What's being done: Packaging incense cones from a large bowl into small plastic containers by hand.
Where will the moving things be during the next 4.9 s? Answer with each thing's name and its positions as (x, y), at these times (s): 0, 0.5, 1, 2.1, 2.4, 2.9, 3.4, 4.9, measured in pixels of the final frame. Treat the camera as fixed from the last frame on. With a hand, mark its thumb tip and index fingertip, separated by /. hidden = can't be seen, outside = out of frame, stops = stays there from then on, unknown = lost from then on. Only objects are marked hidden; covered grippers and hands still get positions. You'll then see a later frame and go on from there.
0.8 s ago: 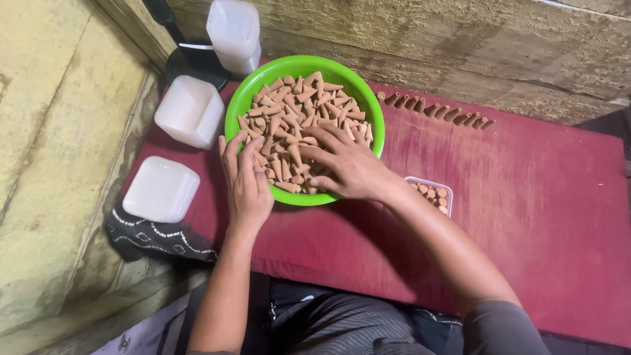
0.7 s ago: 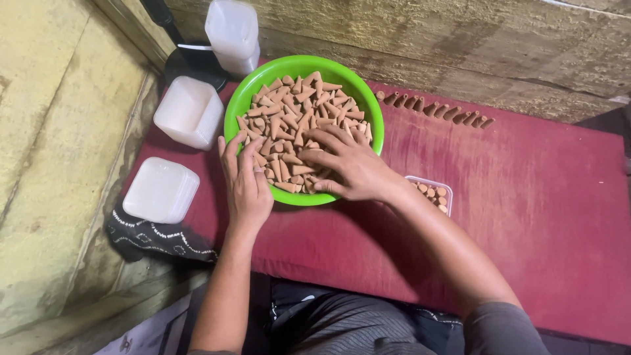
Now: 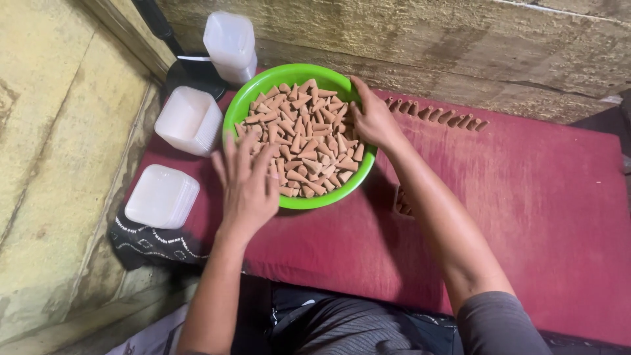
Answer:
left hand: (269, 175)/(277, 147) (315, 162)/(325, 123) (308, 132)/(312, 108) (318, 142)/(310, 119) (311, 161)/(315, 139) (338, 164)/(347, 135) (305, 150)/(306, 138) (307, 155)/(320, 136)

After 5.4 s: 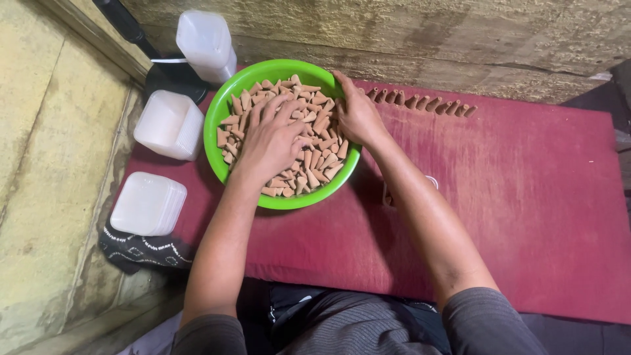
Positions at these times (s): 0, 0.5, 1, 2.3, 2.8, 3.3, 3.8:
tan incense cone: hidden (295, 125) (279, 111) (250, 127) (248, 126) (248, 127) (255, 120)
left hand: (303, 145)/(299, 137) (304, 136)/(302, 126) (286, 113)/(281, 109) (256, 131)/(252, 122) stops
right hand: (336, 102)/(332, 71) (336, 104)/(332, 73) (343, 101)/(335, 85) (303, 129)/(300, 121) (312, 123)/(301, 114) (309, 150)/(299, 150) (320, 112)/(301, 104)

